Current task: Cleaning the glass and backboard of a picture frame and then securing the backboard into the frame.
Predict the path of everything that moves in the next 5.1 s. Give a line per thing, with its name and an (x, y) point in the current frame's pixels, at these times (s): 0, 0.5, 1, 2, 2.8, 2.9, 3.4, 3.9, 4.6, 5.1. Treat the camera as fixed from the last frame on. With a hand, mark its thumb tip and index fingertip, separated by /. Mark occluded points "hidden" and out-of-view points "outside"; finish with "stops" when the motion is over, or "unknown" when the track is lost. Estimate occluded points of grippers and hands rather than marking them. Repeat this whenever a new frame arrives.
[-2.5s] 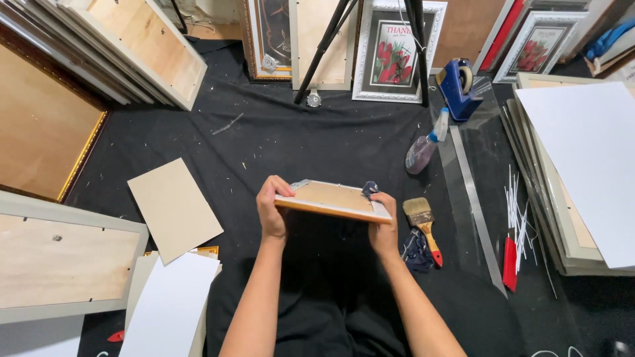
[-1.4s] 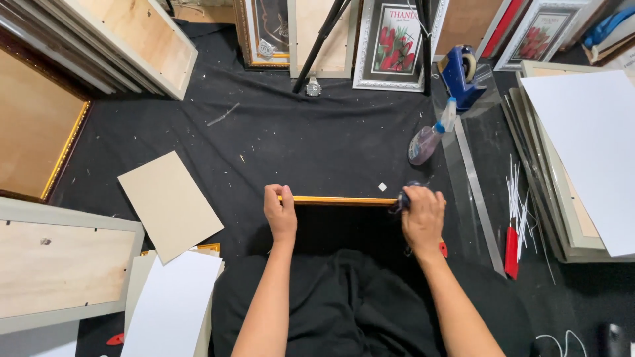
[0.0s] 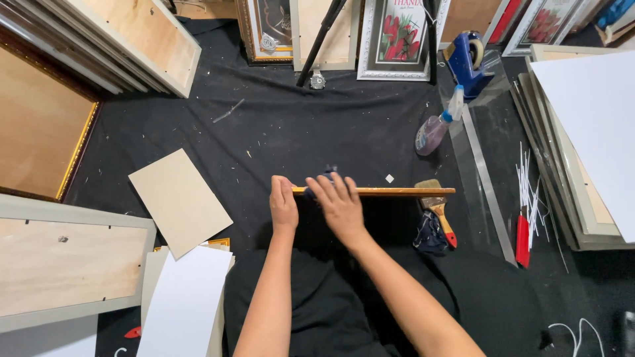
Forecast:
gold-edged picture frame with wooden backboard: (369, 192) (368, 190) (363, 190) (386, 176) (372, 180) (373, 179) (373, 178) (375, 176) (377, 180) (371, 182)
dark blue cleaning rag: (322, 184) (403, 182) (440, 192) (468, 183) (381, 179) (381, 175) (410, 168) (414, 171) (399, 167) (430, 185)
left hand: (282, 179)/(289, 188) (282, 175)/(287, 186) (355, 179)/(348, 169) (371, 184)/(365, 174) (309, 194)/(325, 161) (300, 167)/(327, 168) (314, 163)/(327, 176) (315, 163)/(327, 176) (315, 167)/(329, 180) (308, 166)/(324, 180)
right hand: (320, 196)/(309, 180) (385, 192)/(387, 179) (454, 189)/(442, 180) (461, 186)/(463, 173) (344, 186)/(364, 172) (340, 184)/(355, 170) (387, 183)/(389, 157) (402, 180)/(408, 155) (390, 180)/(387, 167) (444, 183)/(436, 165)

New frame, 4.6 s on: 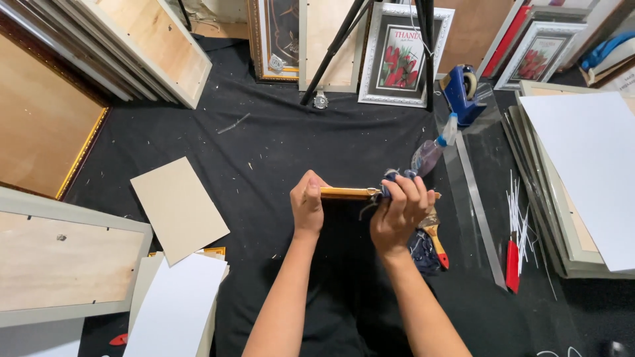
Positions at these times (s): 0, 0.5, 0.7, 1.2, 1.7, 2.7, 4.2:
gold-edged picture frame with wooden backboard: (373, 194) (368, 196) (369, 194) (360, 192) (379, 204) (370, 200) (366, 200)
dark blue cleaning rag: (395, 182) (423, 201) (417, 191) (394, 190) (389, 205) (397, 196) (433, 195)
left hand: (315, 178)/(328, 192) (309, 177)/(323, 192) (306, 174)/(321, 190) (300, 173)/(316, 191) (278, 187)/(281, 179) (293, 181)/(298, 196) (292, 184)/(297, 197)
right hand: (386, 195)/(383, 182) (436, 199)/(429, 183) (419, 213)/(427, 181) (387, 201)/(397, 189) (359, 206)/(362, 199) (390, 206)/(390, 188) (428, 202)/(426, 190)

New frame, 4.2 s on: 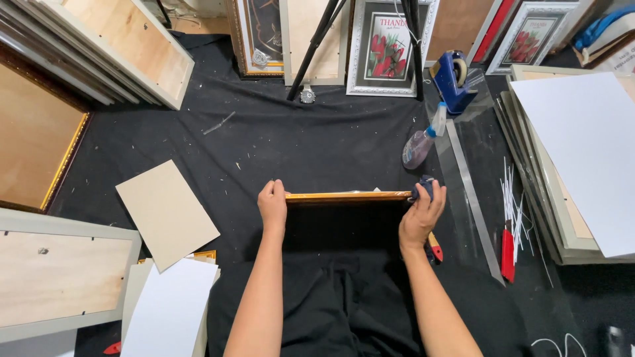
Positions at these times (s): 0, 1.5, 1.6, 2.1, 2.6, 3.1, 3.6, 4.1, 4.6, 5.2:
dark blue cleaning rag: (424, 188) (355, 193) (331, 195) (368, 192) (404, 194) (398, 195) (325, 196) (393, 191) (404, 191) (435, 195)
left hand: (279, 184)/(285, 197) (279, 178)/(289, 190) (279, 178)/(287, 191) (279, 178)/(288, 192) (278, 178)/(288, 192) (278, 176)/(288, 189) (275, 173)/(285, 188) (276, 171)/(285, 185) (335, 179)/(330, 177) (383, 195)/(364, 189)
right hand: (419, 196)/(417, 184) (346, 198)/(343, 183) (317, 198)/(311, 185) (366, 197)/(361, 183) (404, 196)/(402, 183) (394, 195)/(394, 187) (299, 193)/(296, 179) (391, 194)/(390, 180) (398, 193)/(398, 183) (444, 195)/(445, 186)

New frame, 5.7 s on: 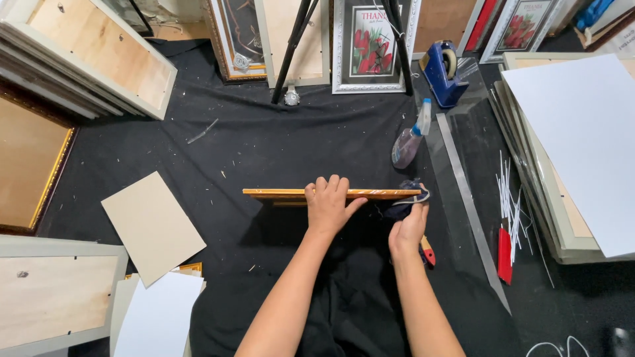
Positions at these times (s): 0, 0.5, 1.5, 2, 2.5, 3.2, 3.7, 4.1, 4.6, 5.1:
gold-edged picture frame with wooden backboard: (331, 194) (336, 209) (323, 221) (323, 222) (331, 214) stops
dark blue cleaning rag: (408, 198) (411, 209) (396, 218) (396, 222) (397, 224) (394, 203) (326, 195) (355, 175) (280, 200) (271, 183)
left hand: (364, 203)/(343, 193) (354, 221)/(343, 210) (305, 236)/(296, 223) (264, 238)/(256, 237) (272, 233)/(264, 229) (287, 243)/(265, 231) (292, 253)/(266, 230) (293, 252)/(267, 228) (291, 250)/(267, 229) (287, 251)/(267, 228)
right hand: (420, 188)/(429, 181) (418, 195)/(408, 198) (393, 218)/(399, 218) (398, 226)/(400, 218) (384, 237)/(402, 221) (391, 218)/(395, 201) (337, 204)/(332, 192) (352, 188)/(351, 173) (288, 208)/(280, 199) (274, 199)/(268, 181)

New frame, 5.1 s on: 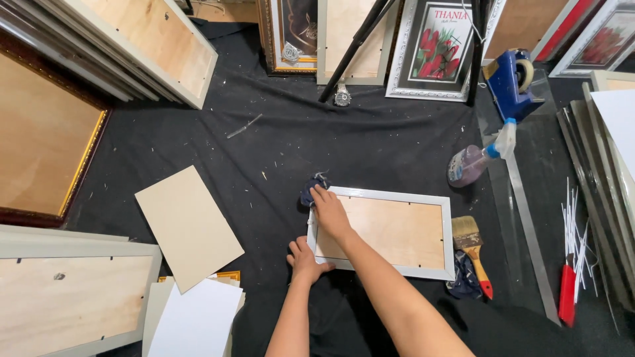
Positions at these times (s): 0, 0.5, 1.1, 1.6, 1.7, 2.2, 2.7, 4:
dark blue cleaning rag: (314, 191) (310, 228) (323, 244) (322, 236) (323, 236) (421, 251) (397, 256) (453, 225)
left hand: (330, 269)/(309, 241) (314, 261)/(299, 237) (327, 269)/(307, 242) (303, 231)/(302, 240) (300, 232)/(301, 240) (339, 271)/(307, 235) (343, 275)/(308, 235) (349, 267)/(308, 229)
right hand: (316, 208)/(311, 189) (317, 255)/(307, 235) (333, 260)/(326, 253) (318, 257)/(314, 240) (318, 261)/(309, 245) (421, 263)/(421, 252) (397, 270)/(395, 252) (450, 234)/(460, 223)

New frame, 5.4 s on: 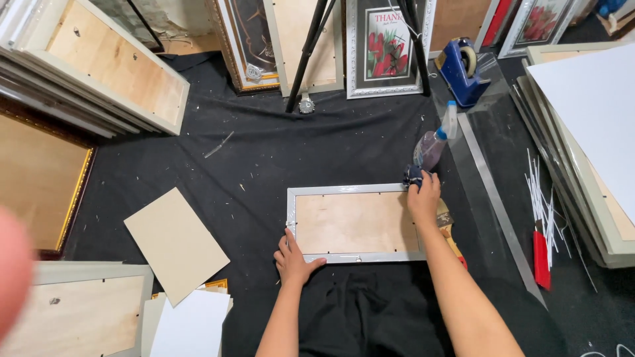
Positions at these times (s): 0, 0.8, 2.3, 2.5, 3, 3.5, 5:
dark blue cleaning rag: (414, 178) (354, 190) (296, 239) (308, 252) (359, 246) (250, 197) (417, 219)
left hand: (328, 262)/(286, 231) (327, 261)/(285, 231) (308, 265)/(272, 234) (313, 270)/(281, 232) (318, 269)/(280, 236) (312, 272)/(275, 247) (329, 259)/(286, 227)
right hand: (415, 187)/(422, 172) (366, 197)/(358, 183) (304, 252)/(290, 238) (317, 267)/(308, 256) (361, 257)/(359, 243) (231, 219)/(231, 210) (418, 232)/(422, 214)

